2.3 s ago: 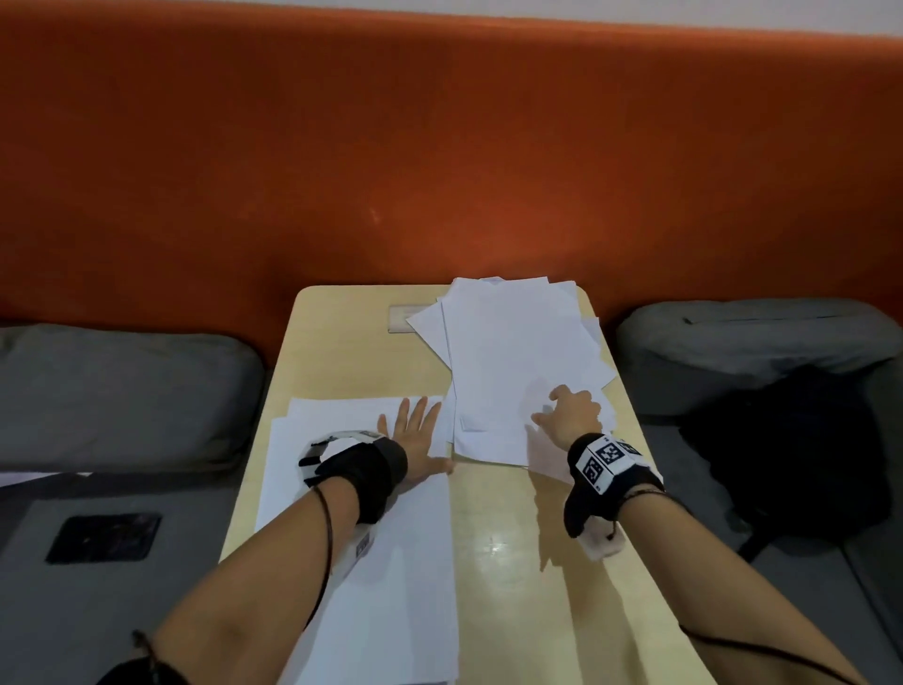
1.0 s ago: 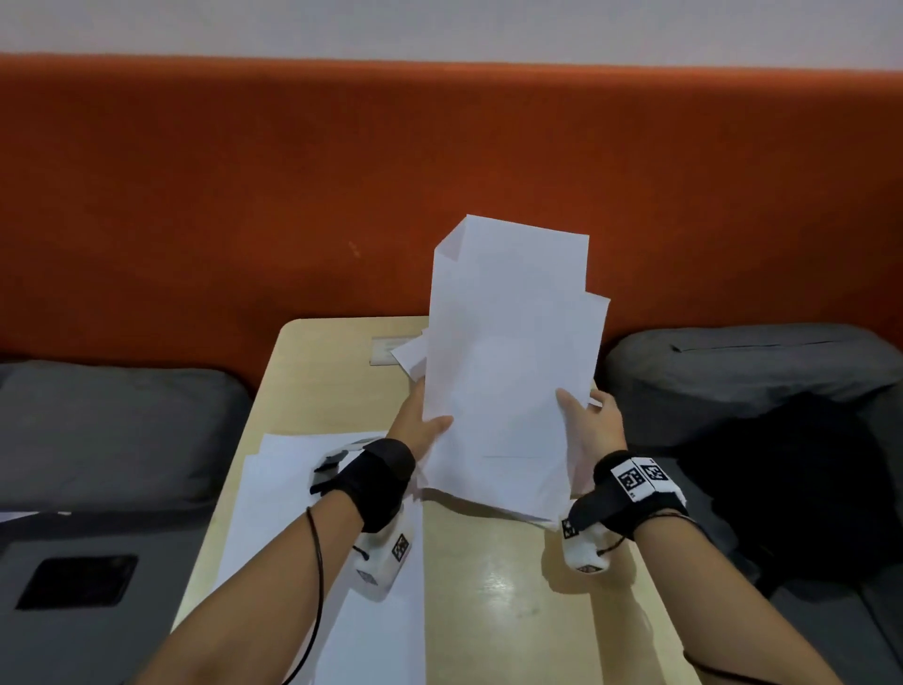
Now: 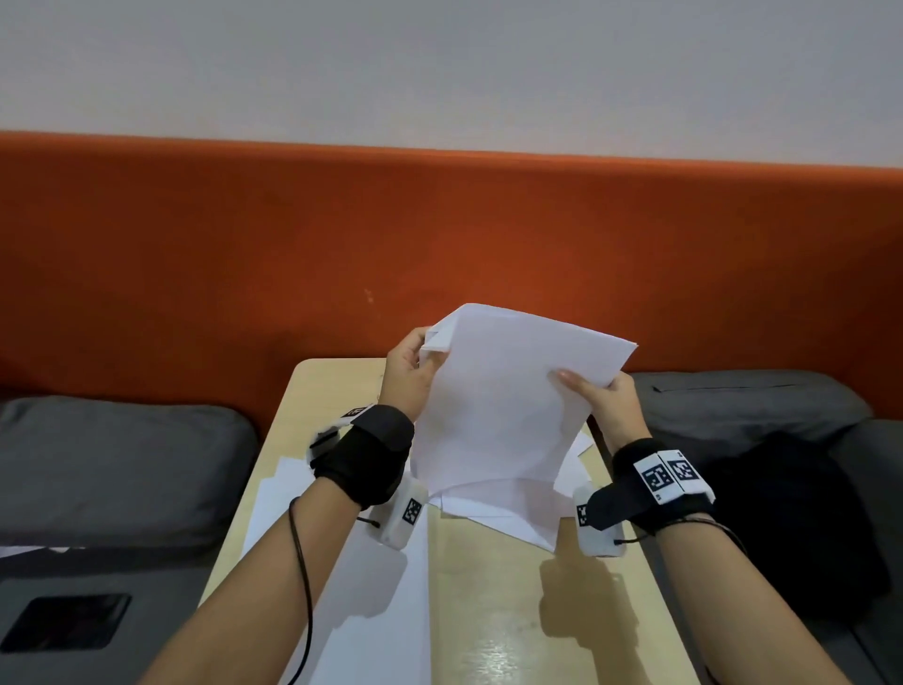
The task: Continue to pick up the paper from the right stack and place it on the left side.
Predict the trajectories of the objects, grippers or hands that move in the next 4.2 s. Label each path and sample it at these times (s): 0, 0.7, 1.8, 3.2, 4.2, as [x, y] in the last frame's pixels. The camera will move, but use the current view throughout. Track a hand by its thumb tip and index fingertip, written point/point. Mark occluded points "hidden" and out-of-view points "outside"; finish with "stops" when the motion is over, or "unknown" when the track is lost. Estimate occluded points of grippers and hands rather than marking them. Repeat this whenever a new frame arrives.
thin bunch of white sheets with a folded corner: [505, 403] [494, 409] [473, 445] [455, 370] [427, 542]
left hand: [447, 343]/[452, 336] [418, 321]/[431, 341] [420, 364]/[435, 363] [371, 388]/[378, 385] [408, 455]/[421, 456]
right hand: [558, 374]/[561, 358] [548, 379]/[552, 365] [527, 390]/[530, 374] [534, 322]/[531, 325] [466, 429]/[460, 411]

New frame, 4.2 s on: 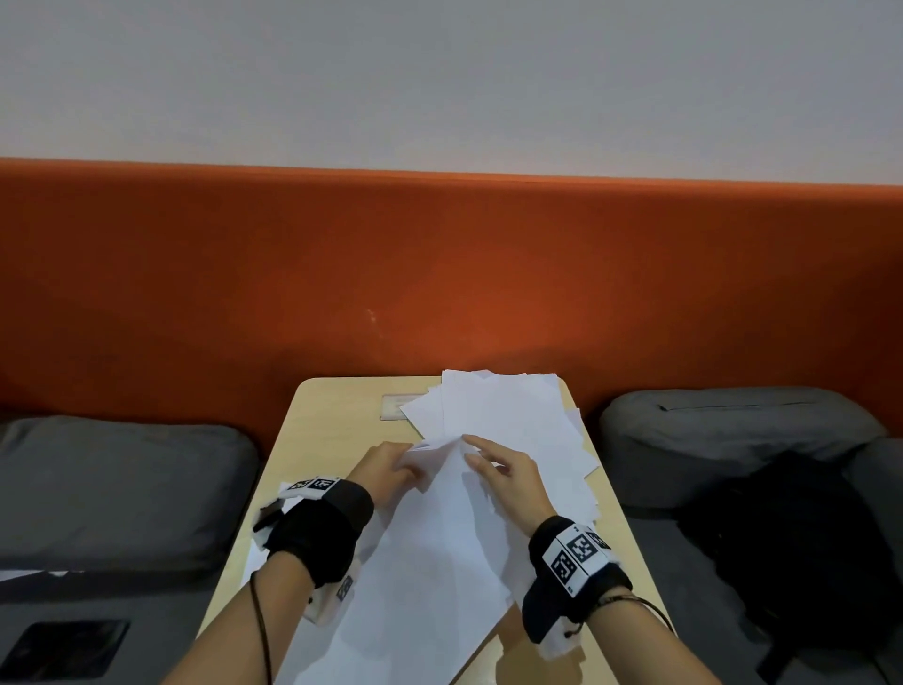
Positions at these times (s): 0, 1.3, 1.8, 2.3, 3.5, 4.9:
thin bunch of white sheets with a folded corner: [430, 572] [413, 577] [416, 581] [428, 572] [482, 401] [475, 432]
left hand: [410, 481]/[424, 482] [425, 460]/[431, 463] [428, 443]/[422, 460] [449, 481]/[459, 451] [404, 427]/[418, 406] [411, 401]/[413, 387]
right hand: [470, 454]/[464, 435] [462, 475]/[452, 467] [456, 492]/[475, 501] [470, 465]/[479, 477] [524, 388]/[519, 383] [528, 409]/[523, 394]

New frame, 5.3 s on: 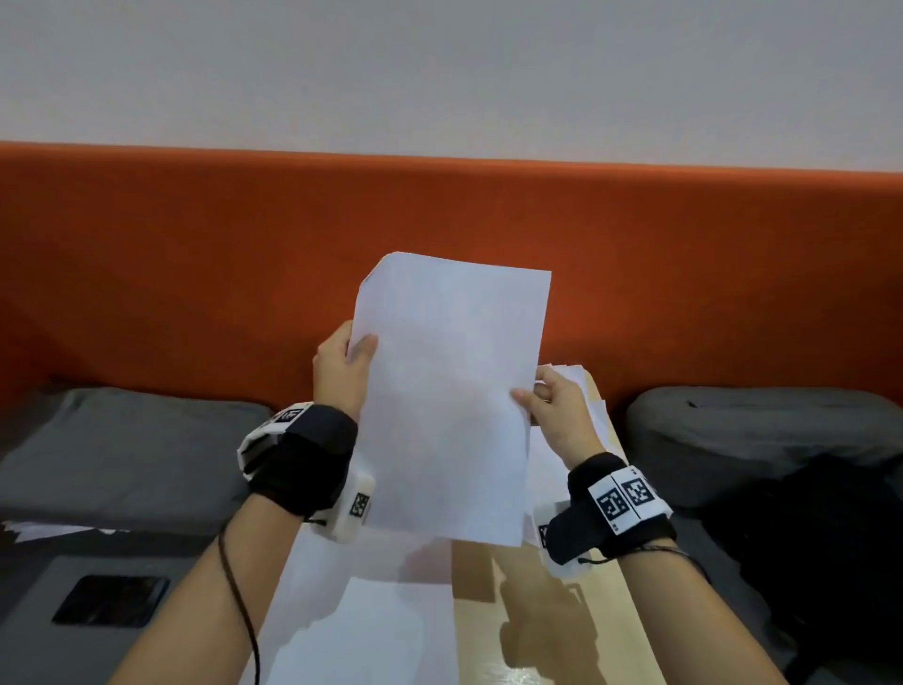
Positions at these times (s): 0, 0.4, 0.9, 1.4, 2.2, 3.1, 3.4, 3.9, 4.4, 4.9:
thin bunch of white sheets with a folded corner: [447, 400] [366, 563] [381, 591] [378, 603] stops
thin bunch of white sheets: [550, 459] [550, 459] [550, 459] [524, 433] [516, 390] [482, 454] [486, 410] [474, 414] [456, 400] [386, 539]
left hand: [372, 342]/[380, 337] [291, 488]/[279, 455] [444, 489]/[427, 446] [450, 509]/[430, 468] [436, 465]/[430, 455] [410, 346]/[419, 362] [420, 338]/[427, 328] [422, 367]/[423, 359] [385, 391]/[393, 372] [334, 468]/[324, 433]
right hand: [515, 394]/[512, 386] [421, 532]/[435, 518] [487, 497]/[500, 496] [551, 493]/[600, 463] [571, 443]/[571, 425] [542, 438]/[536, 426] [549, 396]/[540, 381] [521, 405]/[522, 396] [515, 418]/[507, 402] [442, 524]/[435, 498]

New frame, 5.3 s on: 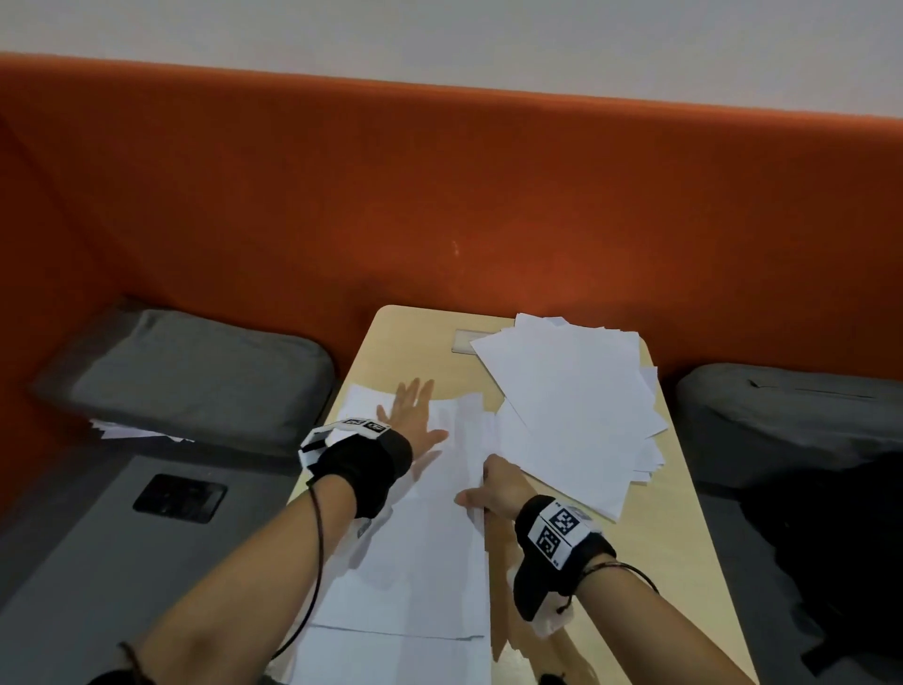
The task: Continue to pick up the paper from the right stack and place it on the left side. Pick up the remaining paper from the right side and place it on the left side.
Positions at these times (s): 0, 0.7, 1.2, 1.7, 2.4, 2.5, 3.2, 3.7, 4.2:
thin bunch of white sheets: [412, 516] [329, 576] stops
thick stack of white sheets: [571, 403] [571, 400] [569, 393] [592, 344] [576, 332] [562, 364] [494, 486] [462, 511] [458, 505]
left hand: [442, 430]/[427, 380] [486, 461]/[472, 421] [487, 458]/[473, 414] [528, 386]/[505, 378] [508, 366]/[501, 381] [508, 355]/[491, 363] [401, 378]/[387, 359] [419, 385]/[424, 390] [428, 384]/[437, 386]
right hand: [456, 497]/[476, 483] [602, 443]/[657, 429] [606, 433]/[628, 437] [651, 392]/[653, 376] [659, 361]/[651, 354] [650, 365]/[636, 368] [560, 421]/[560, 401] [518, 442]/[515, 430] [525, 434]/[531, 424]

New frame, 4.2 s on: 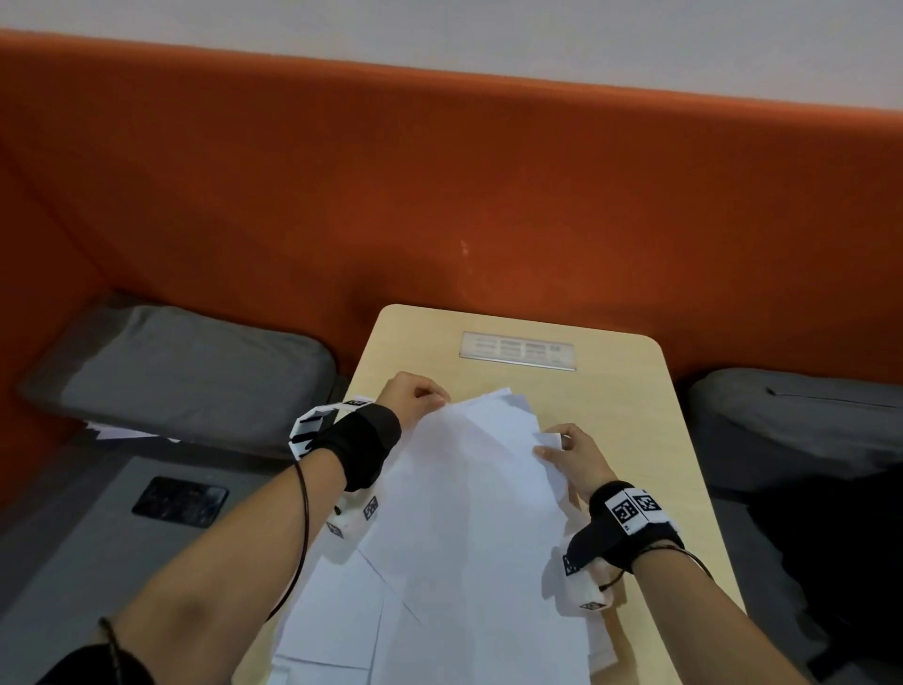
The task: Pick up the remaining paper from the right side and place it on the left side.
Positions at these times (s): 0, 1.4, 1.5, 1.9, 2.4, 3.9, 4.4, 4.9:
thick stack of white sheets: [473, 540] [478, 548] [478, 547] [473, 547] [476, 538] [496, 485] stops
left hand: [437, 399]/[447, 403] [446, 443]/[447, 431] [453, 445]/[460, 431] [441, 445]/[428, 395] [436, 438]/[426, 388] [439, 405]/[445, 392] stops
right hand: [539, 452]/[545, 442] [534, 458]/[549, 466] [526, 459]/[544, 461] [523, 467]/[526, 459] [520, 461]/[520, 448] [596, 362]/[580, 405] [558, 386]/[562, 360] [575, 360]/[572, 378]

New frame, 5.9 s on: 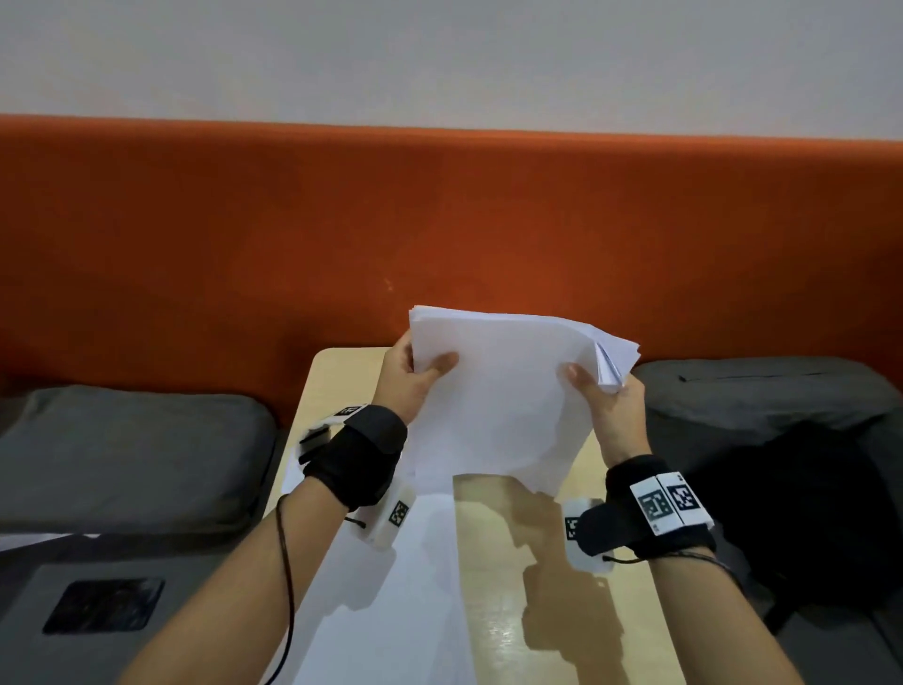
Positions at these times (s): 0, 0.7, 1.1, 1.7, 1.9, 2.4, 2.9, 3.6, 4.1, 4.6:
thick stack of white sheets: [501, 398] [471, 372] [456, 376] [534, 316] [559, 320] [574, 303] [572, 369] [561, 333] [535, 359] [490, 406]
left hand: [453, 356]/[445, 335] [397, 312]/[401, 310] [360, 301]/[365, 297] [448, 388]/[445, 367] [449, 411]/[456, 393] [476, 379]/[479, 355] [507, 348]/[506, 332] [466, 399]/[473, 388] [472, 393]/[450, 369] [472, 379]/[478, 370]
right hand: [566, 365]/[570, 359] [574, 277]/[556, 335] [510, 329]/[506, 311] [585, 354]/[581, 339] [607, 355]/[604, 342] [631, 358]/[627, 353] [630, 378]/[634, 370] [595, 433]/[593, 406] [588, 409]/[573, 380] [534, 413]/[542, 391]

